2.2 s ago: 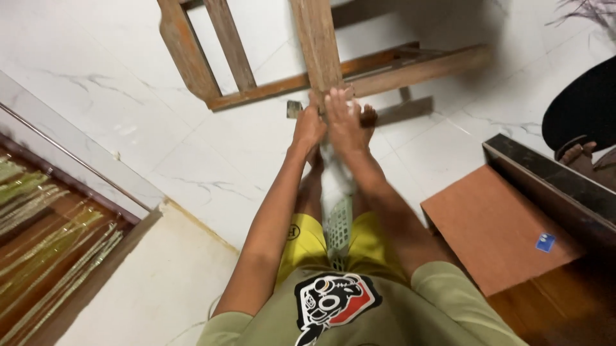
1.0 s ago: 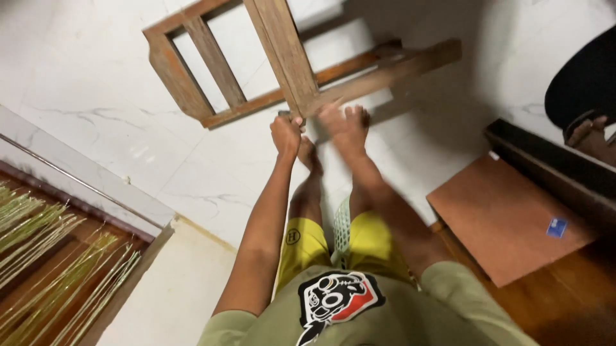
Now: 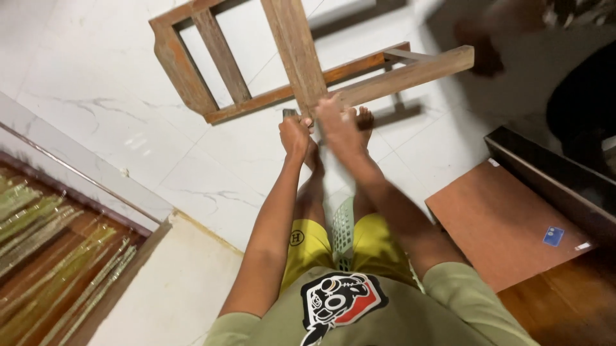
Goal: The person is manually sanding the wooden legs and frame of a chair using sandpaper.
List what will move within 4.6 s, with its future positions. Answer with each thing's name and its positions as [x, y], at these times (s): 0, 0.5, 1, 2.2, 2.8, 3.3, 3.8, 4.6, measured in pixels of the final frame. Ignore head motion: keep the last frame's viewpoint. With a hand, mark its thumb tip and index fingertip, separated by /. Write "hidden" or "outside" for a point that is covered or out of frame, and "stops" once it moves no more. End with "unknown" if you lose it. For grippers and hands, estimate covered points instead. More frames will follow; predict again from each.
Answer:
small piece of sandpaper: [333, 99] [331, 98] [340, 98] [473, 57] [400, 86] [397, 91] [436, 71] [457, 61]
left hand: [310, 121]/[310, 127] [309, 119]/[308, 125] [308, 120]/[309, 127] [306, 122]/[312, 129] [307, 121]/[309, 127] [307, 121]/[304, 129] [307, 127]/[307, 128] [297, 125]/[303, 130]
right hand: [334, 121]/[326, 104] [320, 121]/[319, 102] [318, 125]/[322, 102] [448, 91]/[455, 60] [386, 100]/[397, 78] [376, 112]/[389, 89] [404, 96]/[432, 69] [419, 79]/[452, 58]

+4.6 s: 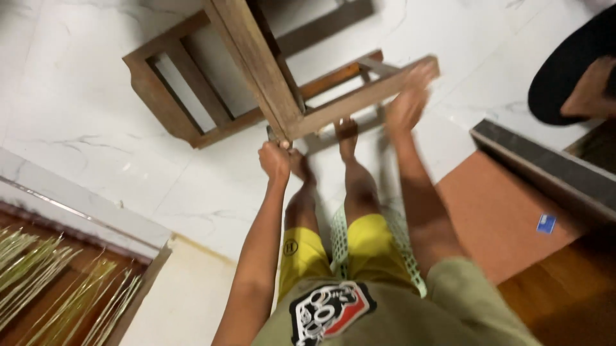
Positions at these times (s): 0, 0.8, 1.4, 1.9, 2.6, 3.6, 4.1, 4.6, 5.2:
wooden chair: [260, 69] [263, 76] [261, 75] [263, 77] [255, 71] [261, 67] [244, 57] [258, 55] [250, 54]
small piece of sandpaper: [424, 71] [387, 90] [333, 121] [323, 125] [278, 89] [241, 20] [231, 12] [270, 73] [253, 63]
left hand: [276, 150]/[283, 154] [288, 148]/[285, 153] [283, 145]/[281, 152] [285, 147]/[285, 152] [281, 144]/[282, 151] [287, 142]/[284, 147] [270, 140]/[273, 148] [280, 145]/[258, 137] [284, 144]/[252, 135]
right hand: [390, 91]/[418, 68] [364, 104]/[368, 101] [326, 129]/[330, 116] [320, 138]/[322, 128] [274, 110]/[262, 94] [246, 47]/[221, 26] [254, 44]/[222, 23] [272, 100]/[254, 84] [254, 87]/[245, 66]

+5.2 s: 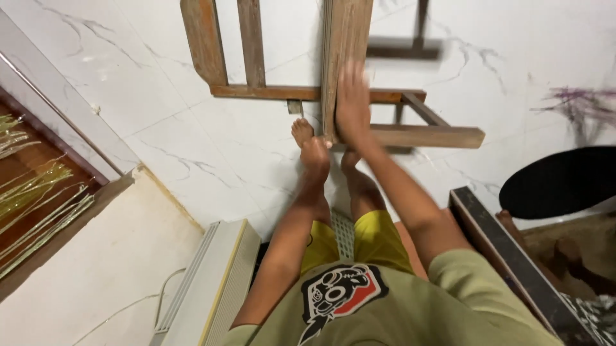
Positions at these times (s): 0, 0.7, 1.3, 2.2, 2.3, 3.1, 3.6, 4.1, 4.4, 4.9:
wooden chair: [343, 50] [334, 61] [332, 53] [334, 54] [335, 44] [343, 47] [338, 52] [341, 45] [343, 35] [342, 45]
small piece of sandpaper: [354, 67] [356, 46] [357, 27] outside outside outside outside outside outside outside
left hand: [331, 144]/[302, 121] [329, 138]/[302, 122] [325, 141]/[322, 147] [320, 100]/[325, 104] [325, 98]/[325, 102] [325, 103]/[320, 110] [323, 111]/[321, 116] [323, 104]/[324, 111] [325, 97]/[320, 103] [320, 107]/[319, 112]

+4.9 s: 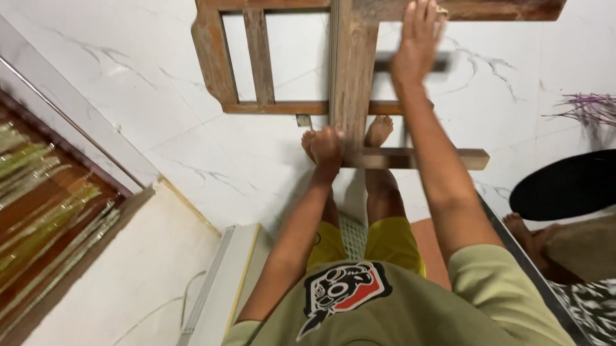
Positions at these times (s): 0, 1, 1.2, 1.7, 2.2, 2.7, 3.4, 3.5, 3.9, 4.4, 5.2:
small piece of sandpaper: [433, 12] [439, 15] [384, 13] [409, 14] [383, 11] [456, 17] [451, 19] [435, 30] [446, 32] [462, 24] [490, 2]
left hand: [331, 135]/[331, 139] [340, 133]/[334, 140] [338, 135]/[331, 142] [338, 132]/[332, 139] [331, 138]/[329, 139] [335, 127]/[336, 135] [337, 124]/[334, 133] [338, 125]/[334, 135] [338, 124]/[334, 135] [332, 125]/[327, 132] [344, 128]/[333, 131]
right hand: [413, 41]/[415, 7] [415, 38]/[420, 6] [368, 39]/[367, 27] [385, 31]/[391, 1] [367, 40]/[367, 7] [442, 50]/[450, 16] [439, 43]/[451, 20] [427, 53]/[426, 15] [431, 67]/[439, 19] [437, 35]/[433, 16] [457, 11]/outside

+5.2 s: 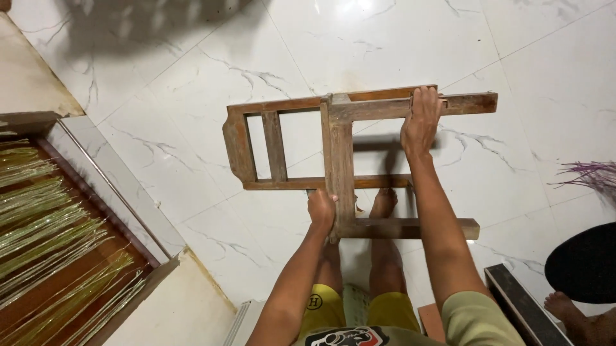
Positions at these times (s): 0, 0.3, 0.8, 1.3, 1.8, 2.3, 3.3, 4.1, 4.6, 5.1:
wooden chair: [340, 159] [339, 161] [339, 161] [340, 159] [339, 161] [339, 161] [338, 163] [337, 162] [321, 167] [318, 164]
small piece of sandpaper: [433, 98] [428, 96] [427, 100] [449, 94] [390, 100] [377, 98] [412, 110] [471, 120] [411, 115] [459, 117]
left hand: [336, 199]/[328, 201] [335, 197]/[328, 202] [329, 198]/[329, 206] [331, 196]/[329, 206] [332, 197]/[328, 205] [330, 196]/[325, 207] [331, 194]/[323, 203] [329, 193]/[323, 162] [309, 198]/[305, 172] [317, 196]/[298, 175]
right hand: [409, 106]/[416, 90] [399, 107]/[404, 99] [398, 102]/[401, 101] [414, 97]/[419, 98] [393, 99]/[403, 94] [366, 108]/[367, 94] [390, 114]/[410, 96] [443, 105]/[473, 101] [386, 125]/[405, 107] [427, 115]/[451, 107]

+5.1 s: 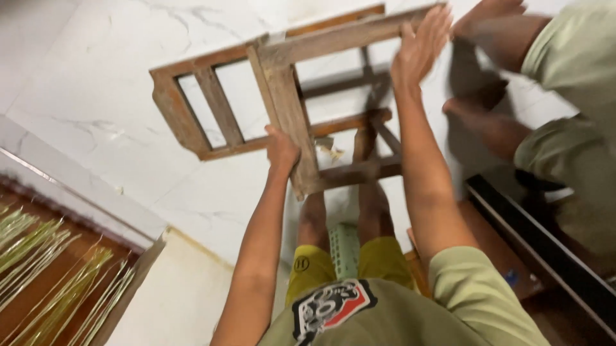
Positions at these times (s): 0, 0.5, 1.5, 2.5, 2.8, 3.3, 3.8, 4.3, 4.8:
small piece of sandpaper: [439, 23] [401, 33] [375, 35] [366, 25] [349, 32] [390, 34] [338, 40] [407, 40] [347, 57]
left hand: [293, 147]/[266, 128] [295, 145]/[264, 125] [287, 145]/[269, 131] [263, 125]/[277, 140] [291, 148]/[269, 128] [291, 146]/[268, 128] [296, 146]/[278, 131] [296, 147]/[270, 128] [290, 148]/[272, 133]
right hand: [402, 26]/[430, 11] [377, 31]/[401, 9] [351, 48]/[377, 27] [335, 53]/[341, 28] [331, 52]/[340, 24] [351, 46]/[368, 21] [315, 59]/[334, 34] [377, 43]/[408, 25] [431, 52]/[432, 47]

